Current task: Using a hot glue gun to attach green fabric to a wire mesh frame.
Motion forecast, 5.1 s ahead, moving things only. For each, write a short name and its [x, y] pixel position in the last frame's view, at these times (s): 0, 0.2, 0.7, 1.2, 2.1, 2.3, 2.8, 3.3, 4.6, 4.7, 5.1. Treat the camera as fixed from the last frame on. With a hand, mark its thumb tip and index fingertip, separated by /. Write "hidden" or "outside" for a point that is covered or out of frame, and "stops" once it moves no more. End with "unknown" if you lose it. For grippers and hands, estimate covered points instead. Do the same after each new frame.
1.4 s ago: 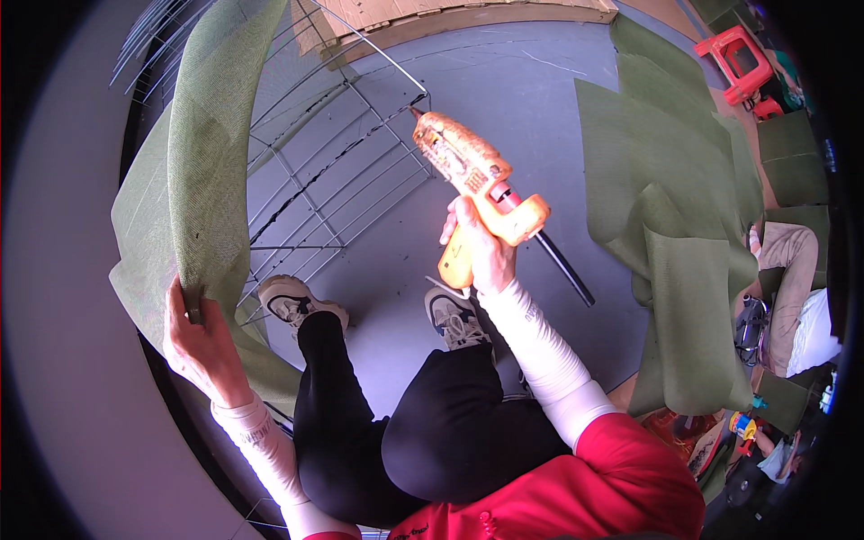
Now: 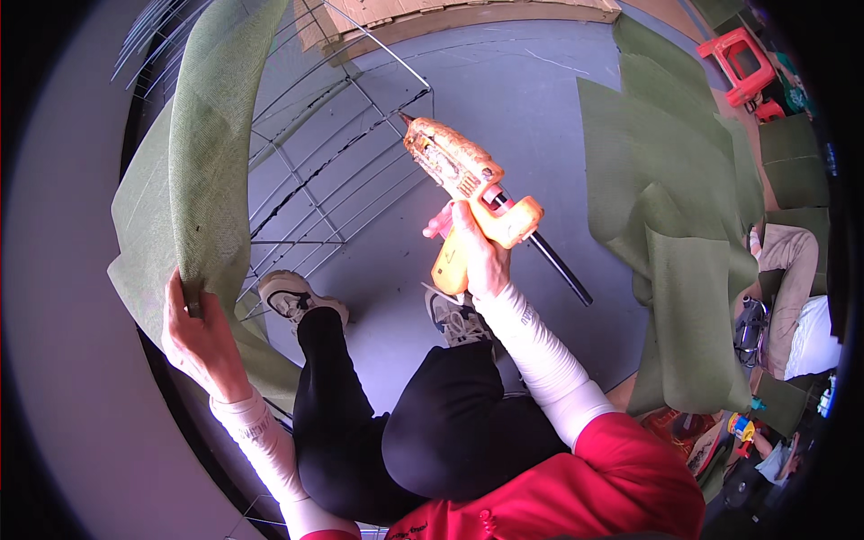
orange hot glue gun: [467, 177] [470, 172] [461, 178] [459, 178] [455, 180] [431, 189] [420, 202] [405, 199] [409, 200] [436, 185] [472, 159]
left hand: [200, 299]/[180, 270] [201, 295]/[181, 268] [200, 293]/[180, 263] [204, 293]/[185, 266] [198, 300]/[179, 272] [194, 302]/[175, 273] [194, 301]/[176, 274] [187, 302]/[168, 275] [183, 310]/[165, 283] [185, 307]/[167, 281] [187, 304]/[171, 276]
right hand: [457, 204]/[453, 198] [456, 201]/[455, 191] [447, 208]/[447, 202] [442, 209]/[443, 207] [439, 209]/[435, 213] [419, 221]/[418, 222] [405, 235]/[405, 238] [386, 236]/[387, 238] [398, 232]/[398, 237] [418, 217]/[418, 220] [455, 188]/[448, 198]

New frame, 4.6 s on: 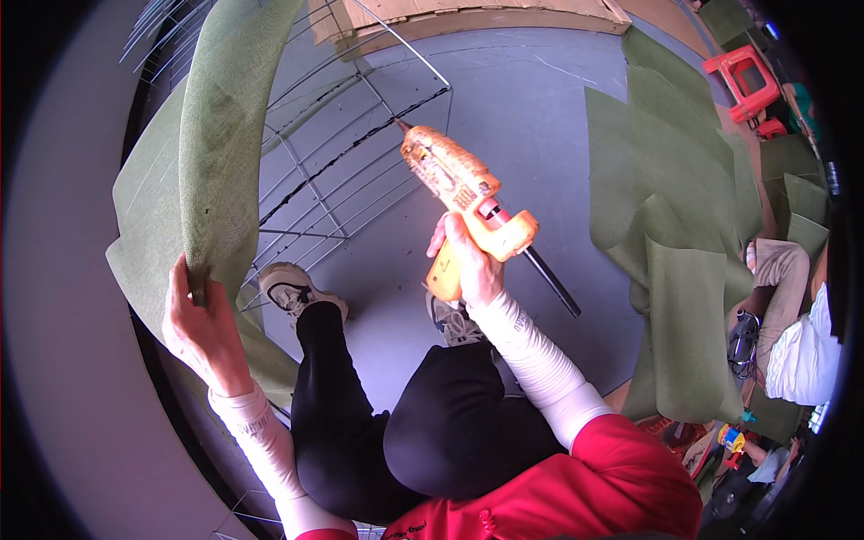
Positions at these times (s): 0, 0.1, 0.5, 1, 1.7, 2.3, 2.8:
orange hot glue gun: [463, 186] [491, 174] [526, 152] [524, 152] [521, 156] [497, 164] [493, 169]
right hand: [451, 217]/[447, 222] [472, 203]/[469, 207] [510, 178]/[499, 188] [508, 177]/[499, 186] [508, 180]/[496, 191] [483, 190]/[471, 200] [481, 193]/[470, 201]

